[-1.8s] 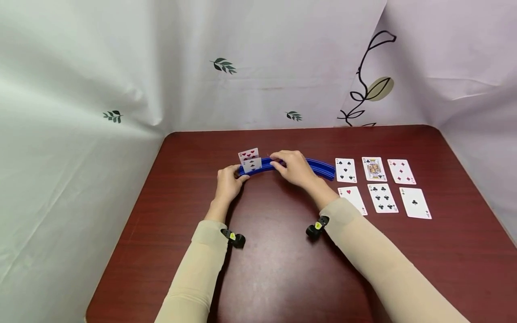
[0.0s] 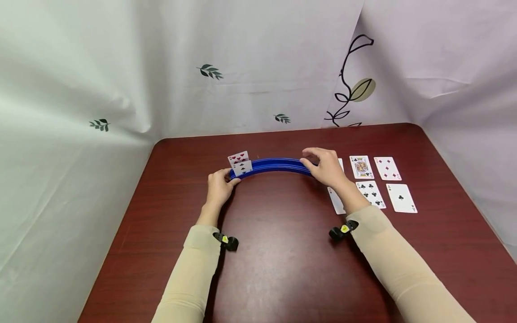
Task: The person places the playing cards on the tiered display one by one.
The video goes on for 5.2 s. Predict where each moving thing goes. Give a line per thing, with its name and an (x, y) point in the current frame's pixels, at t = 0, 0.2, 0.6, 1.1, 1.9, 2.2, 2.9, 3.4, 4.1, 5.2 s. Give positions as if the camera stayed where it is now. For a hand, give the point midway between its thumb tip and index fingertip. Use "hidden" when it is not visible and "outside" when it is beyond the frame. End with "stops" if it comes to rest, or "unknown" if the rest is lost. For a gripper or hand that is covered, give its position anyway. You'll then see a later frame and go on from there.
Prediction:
right hand: (299, 156) (300, 156) (301, 155) (320, 145) (355, 147) (365, 149) (379, 156) (383, 158) (385, 161) (390, 158)

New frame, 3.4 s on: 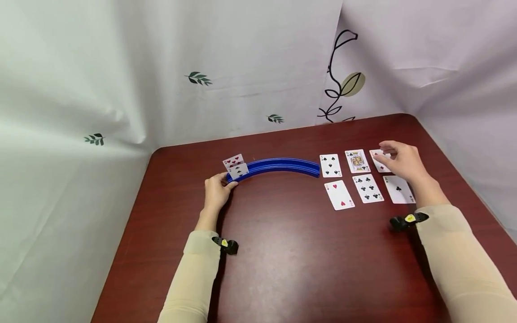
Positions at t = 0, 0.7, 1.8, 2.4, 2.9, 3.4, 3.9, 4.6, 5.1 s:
five of diamonds playing card: (381, 161) (381, 161) (384, 160) (383, 145) (372, 142) (363, 141) (350, 141) (326, 141) (307, 142)
right hand: (377, 151) (380, 154) (385, 150) (390, 139) (378, 135) (370, 131) (357, 131) (331, 132) (309, 134)

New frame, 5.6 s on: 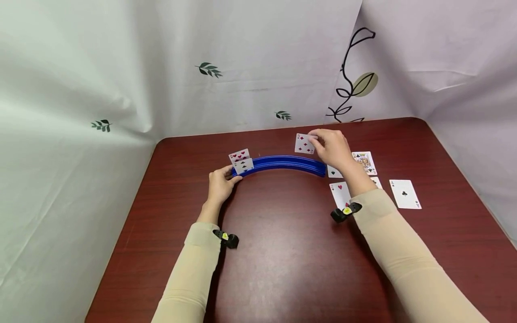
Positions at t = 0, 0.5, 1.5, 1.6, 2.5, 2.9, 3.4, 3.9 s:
five of diamonds playing card: (305, 144) (295, 143) (277, 147) (275, 147) (267, 151) stops
right hand: (307, 136) (296, 135) (276, 139) (275, 139) (266, 145) (267, 146) (283, 150) (294, 150)

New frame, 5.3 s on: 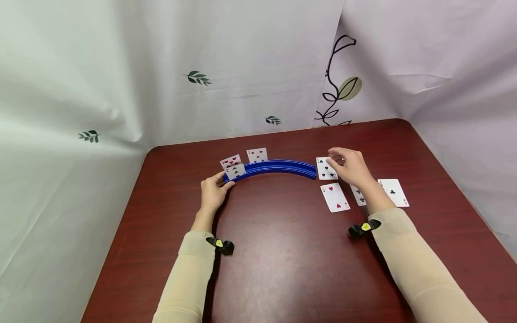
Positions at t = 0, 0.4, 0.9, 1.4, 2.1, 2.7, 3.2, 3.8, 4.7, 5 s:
right hand: (327, 156) (341, 156) (352, 157) (363, 161) (378, 169) (387, 177) (395, 187) stops

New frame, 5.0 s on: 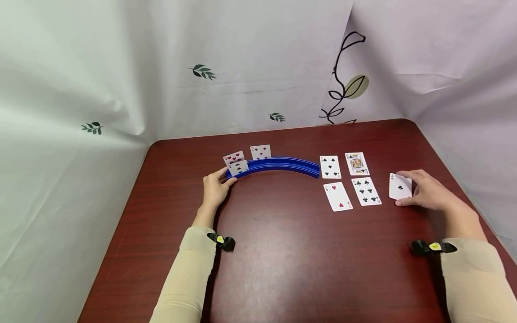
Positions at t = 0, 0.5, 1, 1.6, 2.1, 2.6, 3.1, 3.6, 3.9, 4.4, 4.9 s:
ace of clubs playing card: (401, 187) (401, 191) (402, 183) (402, 172) (394, 163) (384, 160) (371, 156) (357, 155) (352, 153) (344, 154) (337, 153)
right hand: (398, 189) (400, 193) (404, 180) (409, 167) (402, 159) (391, 152) (376, 150) (363, 148) (358, 147) (348, 148) (340, 148)

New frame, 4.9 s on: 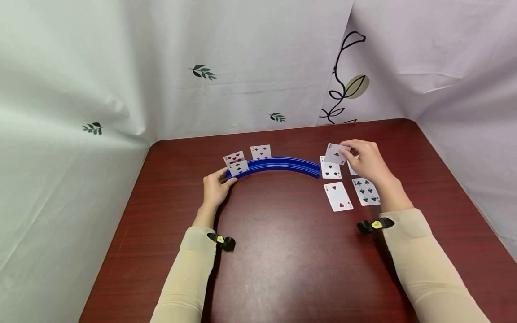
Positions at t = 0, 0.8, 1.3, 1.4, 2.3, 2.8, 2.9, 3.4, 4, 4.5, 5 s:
ace of clubs playing card: (337, 153) (321, 155) (310, 157) (308, 156) (291, 159) (281, 160) (279, 160) (272, 160) (266, 161) stops
right hand: (340, 148) (322, 149) (309, 151) (307, 151) (290, 154) (279, 155) (278, 155) (270, 155) (264, 156) stops

